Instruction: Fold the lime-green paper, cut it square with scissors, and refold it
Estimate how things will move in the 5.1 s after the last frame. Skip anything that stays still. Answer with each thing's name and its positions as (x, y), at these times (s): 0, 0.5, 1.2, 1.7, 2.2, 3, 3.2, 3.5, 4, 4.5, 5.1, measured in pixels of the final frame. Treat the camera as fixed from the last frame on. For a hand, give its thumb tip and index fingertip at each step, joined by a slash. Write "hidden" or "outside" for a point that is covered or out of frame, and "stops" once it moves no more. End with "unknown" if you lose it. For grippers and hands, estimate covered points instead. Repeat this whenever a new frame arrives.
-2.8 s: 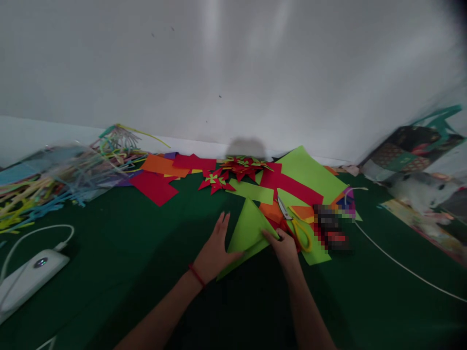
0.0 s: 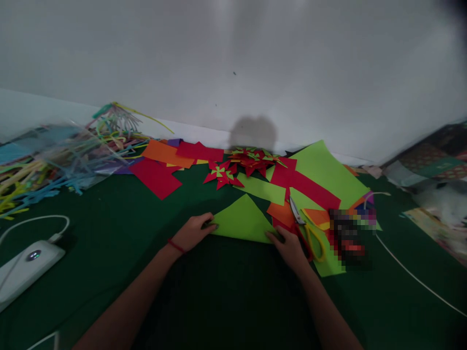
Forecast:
lime-green paper sheet: (243, 222) (244, 232) (233, 223) (230, 221) (230, 218) (230, 217) (231, 218) (232, 219) (243, 231) (245, 233) (232, 232)
left hand: (216, 225)/(212, 227) (216, 244)/(221, 246) (224, 259)/(231, 245) (216, 249)/(216, 248) (217, 241)/(229, 231) (227, 242)/(232, 228) (227, 243)/(233, 227) (228, 243)/(233, 226) (227, 251)/(238, 233) (237, 271)/(241, 243) (210, 256)/(219, 244)
right hand: (269, 234)/(271, 239) (272, 262)/(266, 257) (259, 256)/(251, 252) (243, 249)/(244, 250) (244, 239)/(245, 244) (239, 244)/(240, 225) (251, 247)/(253, 228) (252, 243)/(255, 226) (252, 208)/(256, 208) (262, 249)/(264, 234) (253, 262)/(248, 262)

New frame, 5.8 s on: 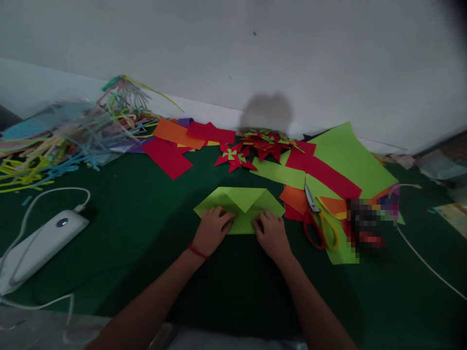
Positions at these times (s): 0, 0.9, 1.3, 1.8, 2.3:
left hand: (230, 222)/(234, 216) (235, 229)/(240, 216) (227, 230)/(239, 219) (224, 234)/(235, 225) (230, 222)/(229, 223)
right hand: (256, 221)/(256, 225) (245, 226)/(246, 224) (267, 229)/(267, 228) (251, 240)/(243, 223) (257, 225)/(254, 222)

